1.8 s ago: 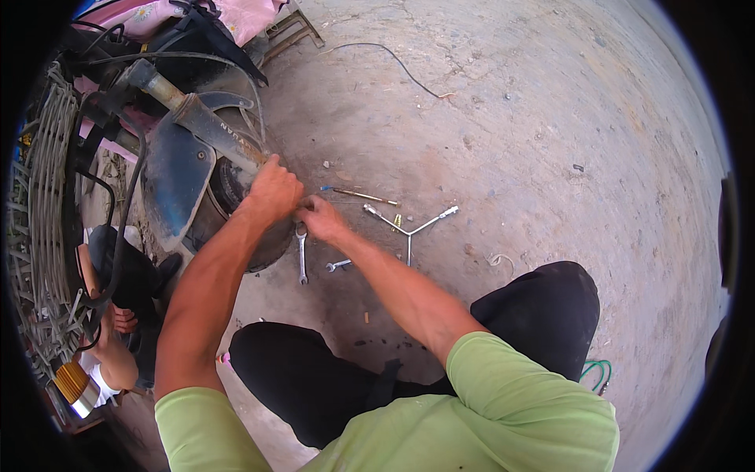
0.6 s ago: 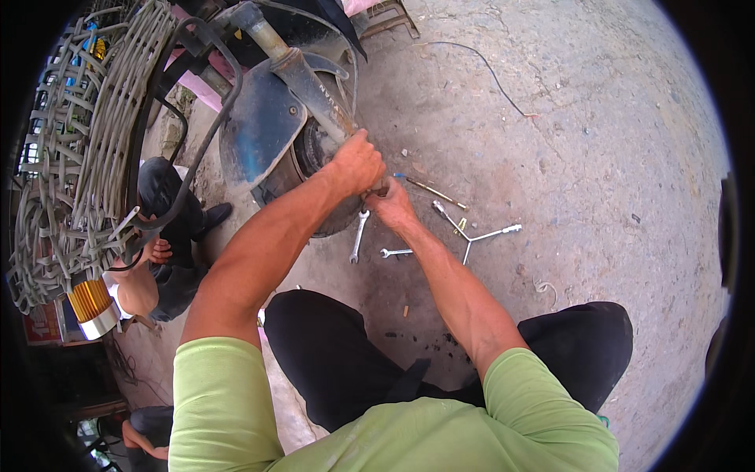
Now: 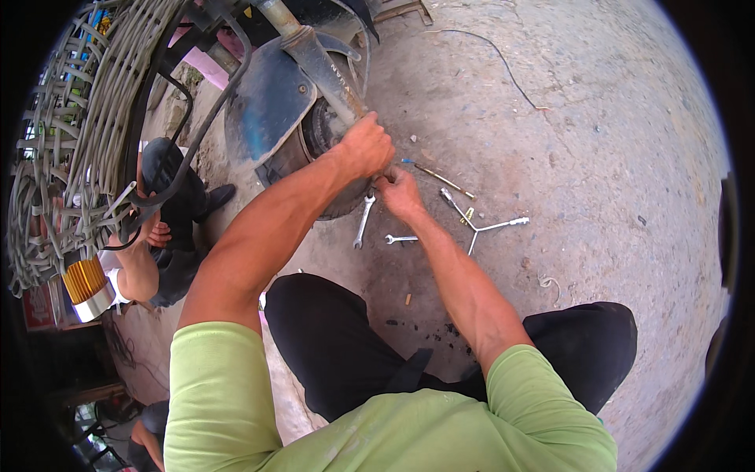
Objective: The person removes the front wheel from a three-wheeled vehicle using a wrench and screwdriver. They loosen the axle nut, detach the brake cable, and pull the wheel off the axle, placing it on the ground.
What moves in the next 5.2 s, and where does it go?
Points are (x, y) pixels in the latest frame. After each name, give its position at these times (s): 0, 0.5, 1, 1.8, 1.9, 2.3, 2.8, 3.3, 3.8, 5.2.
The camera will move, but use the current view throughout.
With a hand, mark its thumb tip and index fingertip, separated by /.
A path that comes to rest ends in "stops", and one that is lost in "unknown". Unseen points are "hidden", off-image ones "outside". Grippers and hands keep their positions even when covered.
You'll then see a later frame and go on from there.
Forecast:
left hand: (377, 157)/(369, 159) (378, 157)/(371, 157) (377, 159)/(371, 158) (378, 159)/(371, 160) (377, 160)/(370, 160) (379, 159)/(372, 159) (375, 156)/(371, 156) (369, 154)/(365, 156) (376, 159)/(371, 160) (349, 260)/(347, 250)
right hand: (374, 181)/(377, 177) (379, 176)/(379, 173) (372, 180)/(377, 178) (376, 179)/(377, 176) (375, 179)/(376, 177) (376, 179)/(378, 177) (373, 179)/(380, 175) (374, 176)/(371, 180) (374, 182)/(381, 176) (368, 154)/(368, 163)

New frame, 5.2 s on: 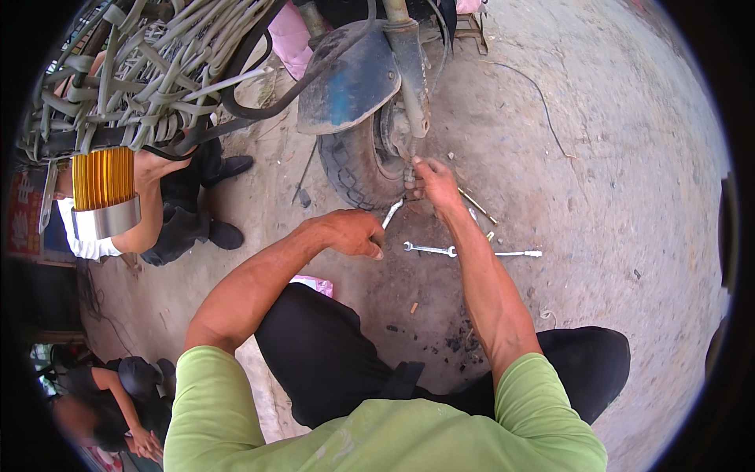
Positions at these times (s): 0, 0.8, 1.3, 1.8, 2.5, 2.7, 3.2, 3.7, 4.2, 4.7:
front wheel with black tire: (366, 153) (389, 149) (407, 136) (396, 129) (392, 144) (357, 150) (357, 174) (359, 156) (362, 159) (369, 160)
left hand: (376, 256)/(374, 246) (346, 129)/(377, 139) (353, 131)/(380, 138) (350, 136)/(370, 134) (352, 150)/(366, 146) (382, 162)/(363, 122) (382, 184)/(359, 137) (380, 177)/(356, 134) (378, 183)/(354, 137) (388, 187)/(356, 144)
right hand: (416, 157)/(410, 167) (430, 148)/(422, 158) (442, 138)/(439, 135) (439, 138)/(440, 129) (440, 140)/(437, 140) (453, 124)/(448, 124) (425, 131)/(430, 125) (417, 134)/(421, 133) (423, 138)/(423, 137) (432, 134)/(423, 141)

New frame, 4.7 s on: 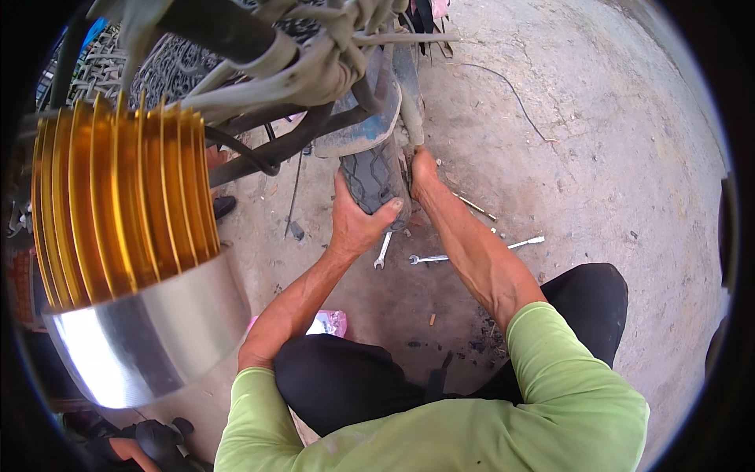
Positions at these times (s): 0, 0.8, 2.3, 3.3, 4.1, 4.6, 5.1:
grey brake cable: hidden (422, 69) (422, 69) (422, 69) (422, 69) (422, 86) (432, 77)
left hand: (396, 203)/(353, 164) (402, 220)/(362, 182) (393, 192)/(354, 154) (394, 193)/(354, 153) (394, 195)/(353, 157) (392, 195)/(352, 156) (387, 199)/(347, 156)
right hand: (418, 144)/(409, 153) (427, 135)/(423, 143) (415, 140)/(412, 150) (411, 157)/(404, 155) (422, 185)/(423, 194) (414, 122)/(407, 131) (413, 100)/(411, 106)

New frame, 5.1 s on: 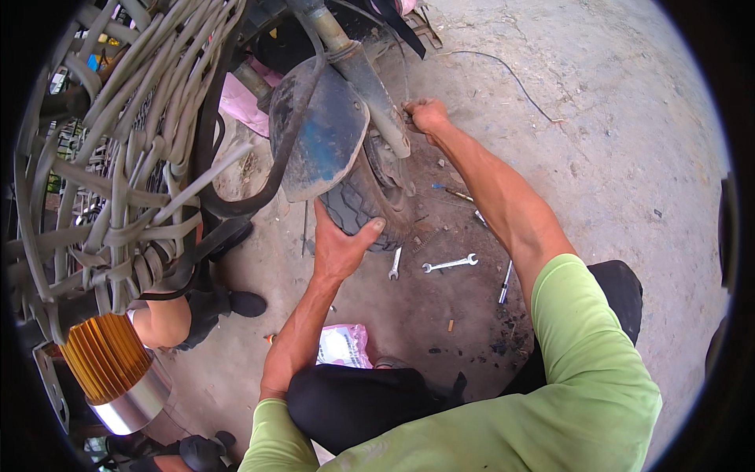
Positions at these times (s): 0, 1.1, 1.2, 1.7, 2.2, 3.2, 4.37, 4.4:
front wheel with black tire: (366, 195) (368, 199) (362, 198) (383, 195) (386, 194) (377, 232) (378, 242) (379, 243)
round metal drum brake plate: (393, 169) (393, 169) (393, 169) (393, 169) (393, 169) (393, 169) (459, 198) (462, 198)
grey brake cable: (407, 83) (433, 83) (431, 76) stops
left hand: (378, 222)/(335, 182) (385, 220)/(338, 185) (389, 218)/(342, 184) (286, 215)/(299, 193) (338, 204)/(357, 194) (354, 232)/(349, 220) (339, 236)/(345, 225) (339, 237)/(346, 225)
right hand: (403, 103)/(404, 110) (451, 101)/(458, 95) (451, 117)/(459, 114) (415, 187)/(387, 202) (420, 189)/(392, 199) (428, 256)/(434, 267) (447, 199)/(464, 164) (451, 200)/(470, 162)

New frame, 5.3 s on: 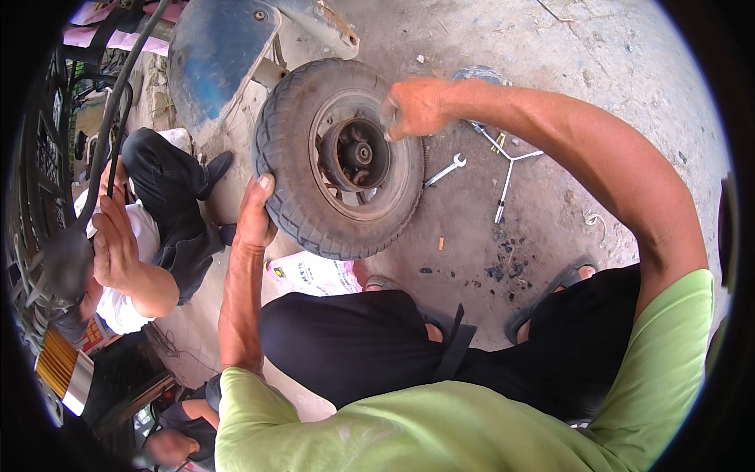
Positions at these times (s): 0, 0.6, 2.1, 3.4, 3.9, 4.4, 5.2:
front wheel with black tire: (342, 157) (346, 171) (423, 259) (419, 257) (362, 317) (390, 336) (382, 320)
small metal axle spacer sleeve: hidden hidden (373, 343) (375, 307) hidden hidden hidden
left hand: (265, 178)/(284, 159) (308, 193)/(304, 171) (398, 302)/(394, 292) (395, 270)/(402, 261) (370, 311)/(382, 289) (378, 323)/(384, 302) (389, 309)/(392, 290)
right hand: (395, 139)/(395, 120) (351, 130)/(375, 136) (415, 191)/(418, 207) (404, 197)/(418, 193) (385, 372)/(354, 320) (450, 387)/(391, 390) (415, 369)/(362, 338)

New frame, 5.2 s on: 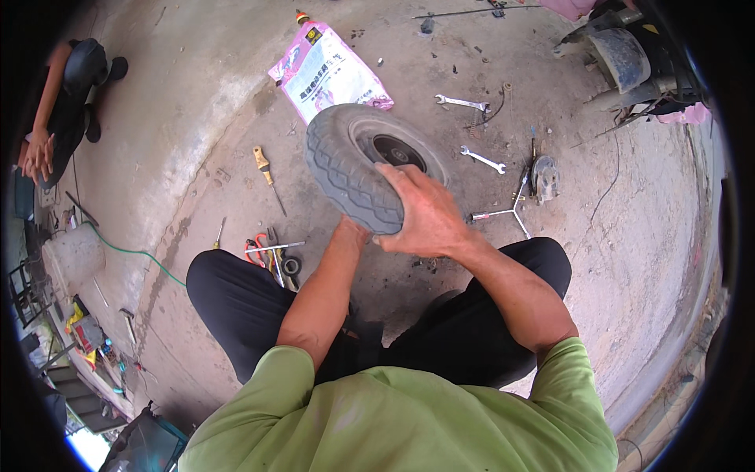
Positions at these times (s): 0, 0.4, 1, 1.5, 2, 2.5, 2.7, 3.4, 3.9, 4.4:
front wheel with black tire: (377, 169) (437, 121) (444, 118) (450, 115) (469, 118) (467, 119) (468, 120) (454, 125) (391, 160) (376, 154)
small metal axle spacer sleeve: hidden (391, 135) (391, 135) (390, 127) (343, 154) (412, 122) (411, 123) (375, 172) hidden hidden
left hand: (361, 167)/(384, 161) (330, 145)/(362, 140) (305, 148)/(323, 149) (421, 129)/(417, 124) (362, 151)/(356, 147) (437, 141)/(441, 129) (436, 136)/(438, 125) (396, 161)/(387, 166) (331, 169)/(325, 173) (267, 159)/(246, 164)
right hand: (389, 235)/(389, 162) (446, 138)/(460, 100) (465, 128)/(465, 97) (481, 120)/(477, 94) (522, 118)/(506, 112) (515, 128)/(505, 111) (515, 128)/(505, 112) (504, 120)/(486, 111) (449, 171)/(436, 176) (417, 200)/(440, 206)

